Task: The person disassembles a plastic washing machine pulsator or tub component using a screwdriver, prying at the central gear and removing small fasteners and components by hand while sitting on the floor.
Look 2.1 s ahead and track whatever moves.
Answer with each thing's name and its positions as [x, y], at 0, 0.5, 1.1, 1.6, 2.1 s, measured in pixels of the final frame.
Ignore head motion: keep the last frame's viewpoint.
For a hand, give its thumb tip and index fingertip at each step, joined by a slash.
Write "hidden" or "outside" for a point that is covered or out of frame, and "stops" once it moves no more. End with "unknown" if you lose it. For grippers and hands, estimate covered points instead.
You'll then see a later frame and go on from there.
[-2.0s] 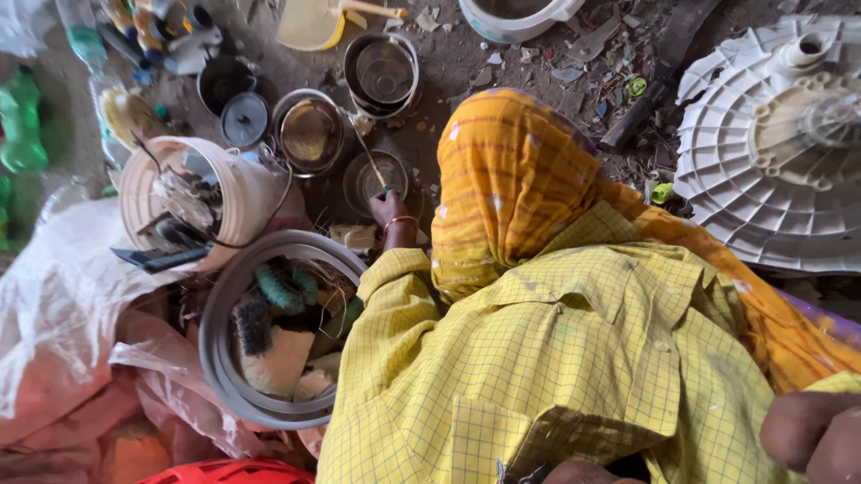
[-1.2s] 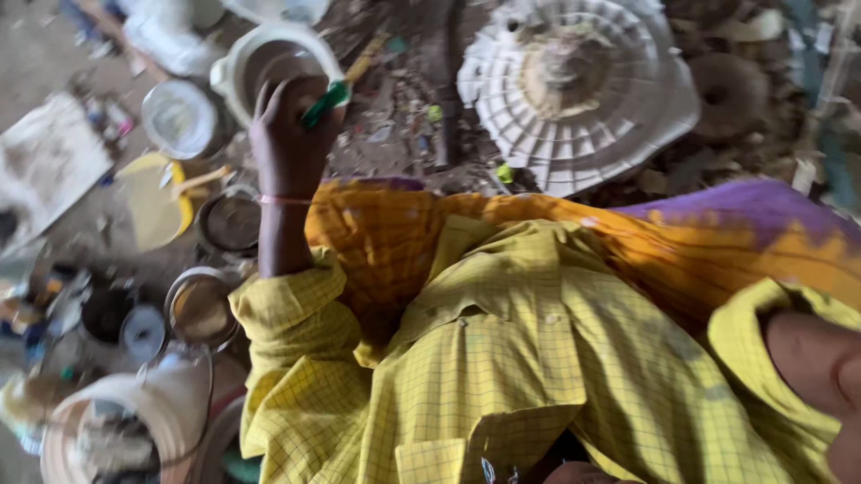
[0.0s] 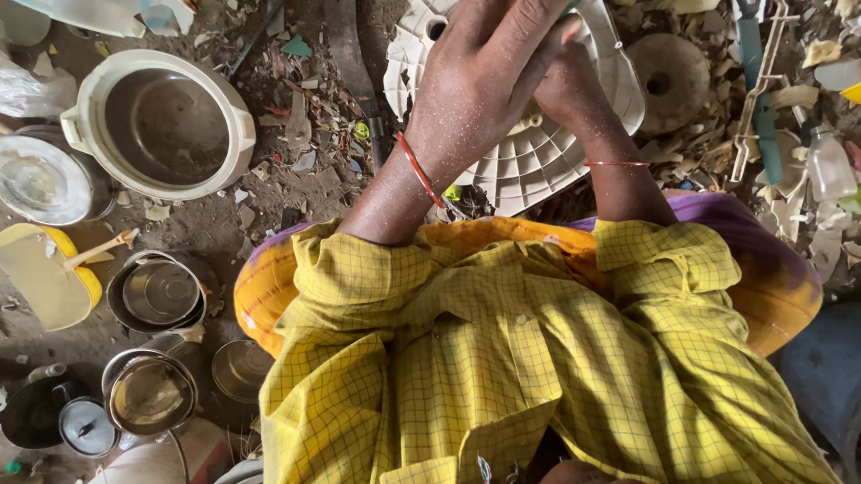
green-handled screwdriver: [570, 8] [503, 18] [510, 21] [508, 23] [502, 30]
left hand: [571, 42]/outside [531, 22]/outside [534, 32]/outside [535, 34]/[515, 3] [535, 34]/[514, 7]

